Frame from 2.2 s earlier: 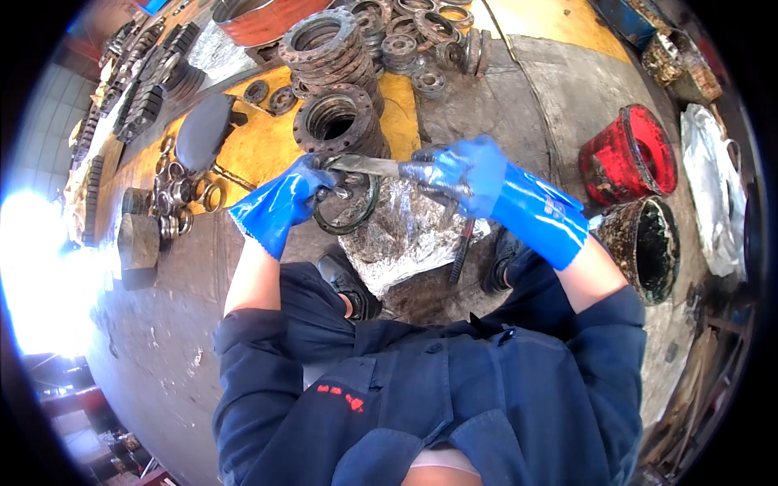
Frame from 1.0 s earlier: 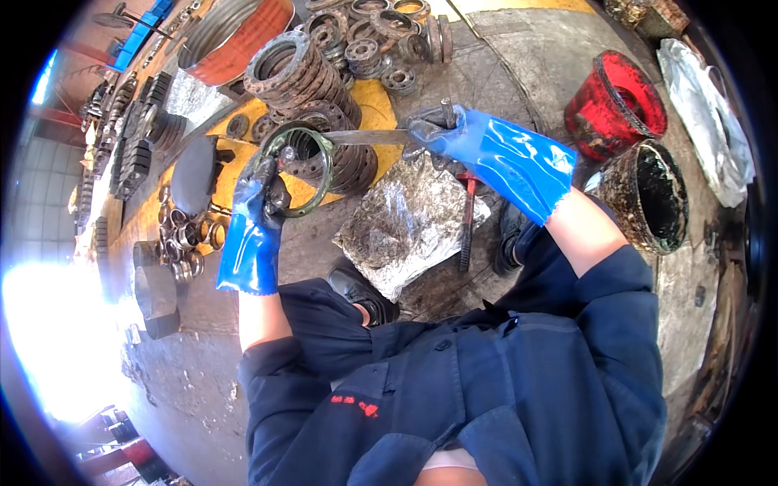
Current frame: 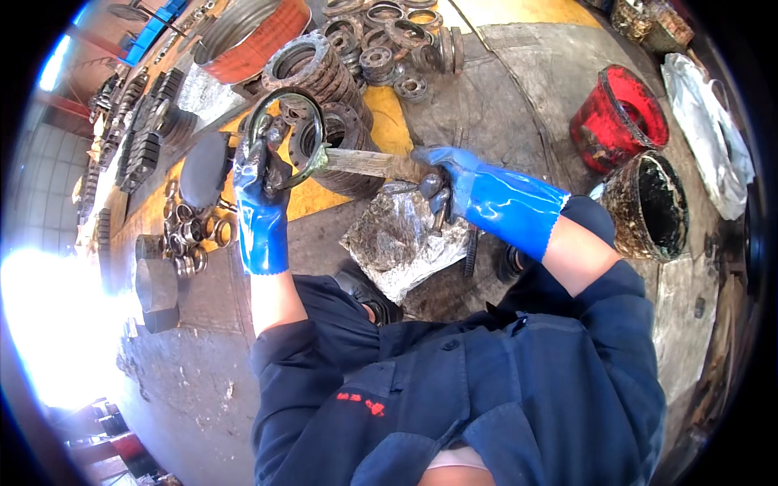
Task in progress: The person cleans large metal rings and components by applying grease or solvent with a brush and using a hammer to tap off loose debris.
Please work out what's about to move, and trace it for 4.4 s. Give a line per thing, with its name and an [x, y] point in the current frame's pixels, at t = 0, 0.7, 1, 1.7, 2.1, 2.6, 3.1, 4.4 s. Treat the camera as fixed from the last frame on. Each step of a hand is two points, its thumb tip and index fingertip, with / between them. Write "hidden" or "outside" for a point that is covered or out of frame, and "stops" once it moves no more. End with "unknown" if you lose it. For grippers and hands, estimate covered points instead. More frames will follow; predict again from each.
greasy metal ring: [287, 137] [288, 123] [299, 125] [312, 128] [314, 133] [330, 132] [347, 106] [353, 166]
flat-bladed scraper knife: [379, 164] [393, 160] [633, 125] [669, 274] [677, 247] [435, 137] [378, 113] [406, 141]
left hand: [252, 146]/[269, 136] [253, 140]/[260, 113] [259, 138]/[271, 113] [285, 130]/[293, 113] [280, 134]/[293, 116] [309, 143]/[309, 117] [331, 163]/[329, 144] [328, 152]/[330, 148]
right hand: [415, 151]/[405, 160] [459, 165]/[472, 180] [668, 178]/[649, 168] [672, 300]/[670, 285] [682, 270]/[682, 255] [484, 135]/[466, 137] [433, 110]/[414, 111] [442, 174]/[426, 142]

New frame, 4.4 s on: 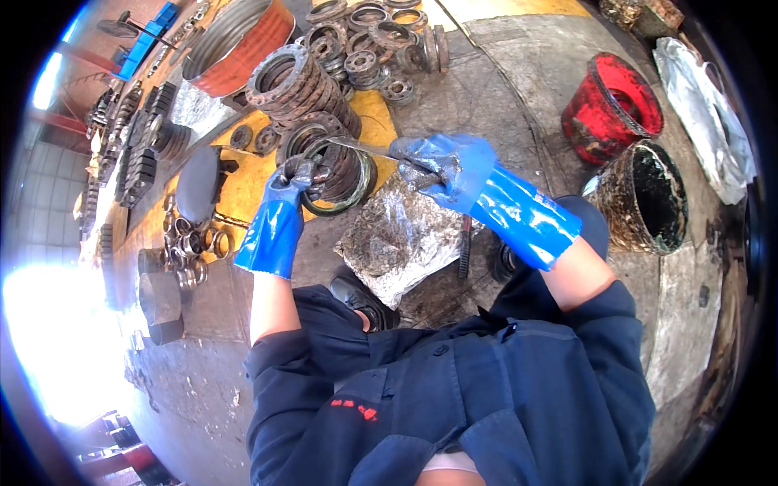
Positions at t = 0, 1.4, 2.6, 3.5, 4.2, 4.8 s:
greasy metal ring: [334, 176] [275, 148] [301, 147] [307, 165] [312, 147] [313, 145]
flat-bladed scraper knife: [381, 151] [362, 169] [365, 171] [406, 161] [375, 184] [438, 53]
left hand: [308, 165]/[312, 160] [242, 161]/[251, 135] [265, 156]/[273, 140] [260, 160]/[279, 145] [258, 158]/[287, 135] [268, 152]/[287, 132]
right hand: [420, 181]/[400, 150] [398, 162]/[391, 166] [407, 164]/[396, 173] [452, 145]/[448, 154] [425, 166]/[414, 169] [527, 81]/[502, 108]

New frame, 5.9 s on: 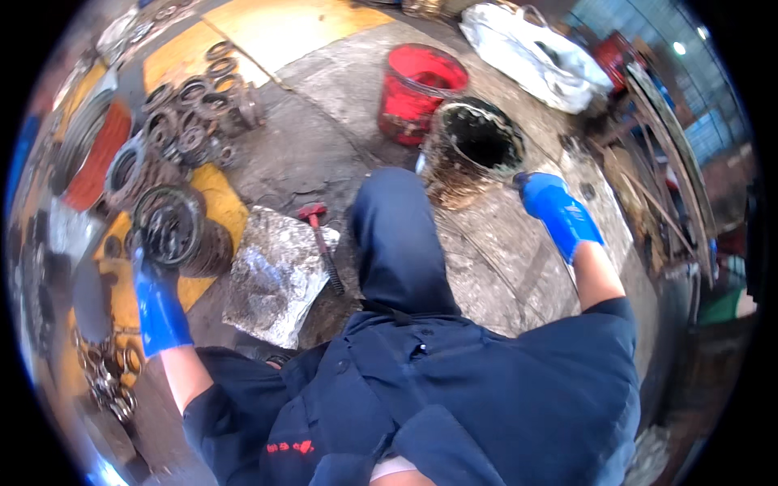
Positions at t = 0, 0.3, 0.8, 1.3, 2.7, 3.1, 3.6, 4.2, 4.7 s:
greasy metal ring: [165, 226] [165, 213] [159, 220] [180, 230] [174, 232] [164, 228] [157, 204] [185, 196] [188, 196]
flat-bladed scraper knife: [504, 177] [319, 97] [210, 165] [196, 198] [402, 81] [480, 172] [248, 138] [194, 190] [190, 176]
left hand: [140, 238]/[151, 215] [135, 234]/[144, 212] [127, 241]/[134, 222] [147, 237]/[152, 223] [153, 239]/[153, 227] [136, 236]/[145, 213] [126, 240]/[131, 206] [161, 229]/[165, 222] [190, 228]/[180, 216]
right hand: [526, 189]/[520, 186] [380, 98]/[367, 97] [257, 147]/[244, 154] [239, 158]/[228, 174] [434, 96]/[426, 97] [499, 198]/[495, 185] [298, 113]/[289, 118] [226, 164]/[224, 177] [220, 154]/[214, 170]

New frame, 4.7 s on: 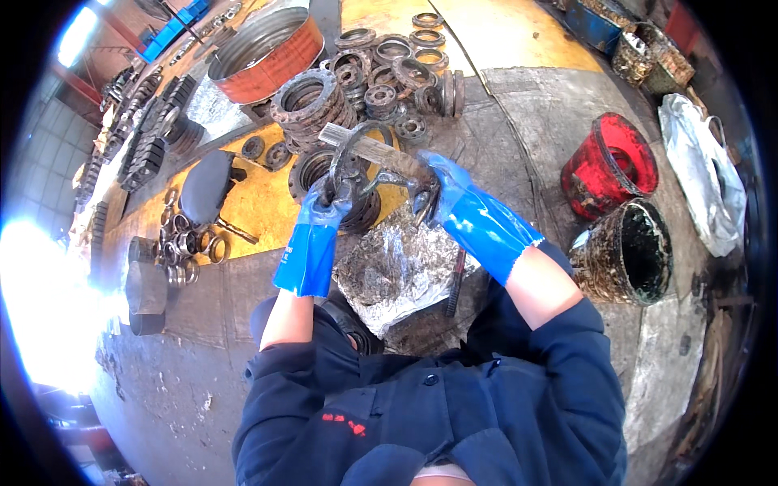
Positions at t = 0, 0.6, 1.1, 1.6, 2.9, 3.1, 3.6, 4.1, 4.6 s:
greasy metal ring: [361, 162] [351, 172] [354, 178] [321, 153] [301, 160] [301, 164] [308, 170] [327, 199] [333, 237]
flat-bladed scraper knife: [378, 152] [362, 192] [386, 157] [365, 193] [364, 202] [366, 199] [373, 176] [384, 188] [395, 212]
left hand: [349, 193]/[344, 176] [335, 189]/[327, 181] [332, 189]/[325, 180] [300, 174]/[306, 164] [293, 180]/[294, 170] [293, 182]/[296, 173] [292, 183]/[296, 175] [295, 202]/[306, 190] [297, 216]/[312, 208]
right hand: [419, 148]/[405, 159] [395, 212]/[389, 193] [407, 163]/[404, 171] [404, 188]/[395, 192] [387, 230]/[376, 203] [392, 230]/[379, 200] [419, 209]/[392, 184] [438, 211]/[410, 197] [457, 228]/[425, 220]

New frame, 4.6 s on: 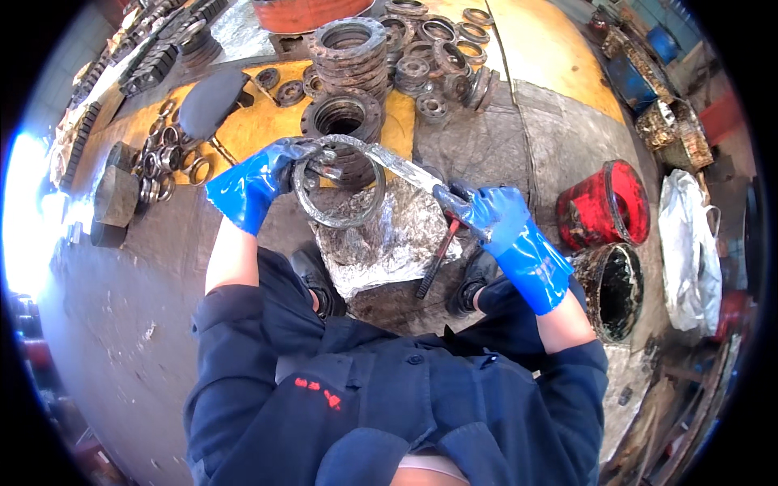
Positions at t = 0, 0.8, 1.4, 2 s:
greasy metal ring: [339, 181] [357, 139] [362, 122] [364, 116]
flat-bladed scraper knife: [413, 174] [403, 139] [375, 154] [383, 124]
left hand: [311, 148]/[327, 145] [338, 140]/[346, 132] [341, 139]/[346, 122] [349, 136]/[350, 121]
right hand: [469, 209]/[442, 190] [446, 195]/[431, 157] [411, 206]/[394, 164] [402, 186]/[404, 153]

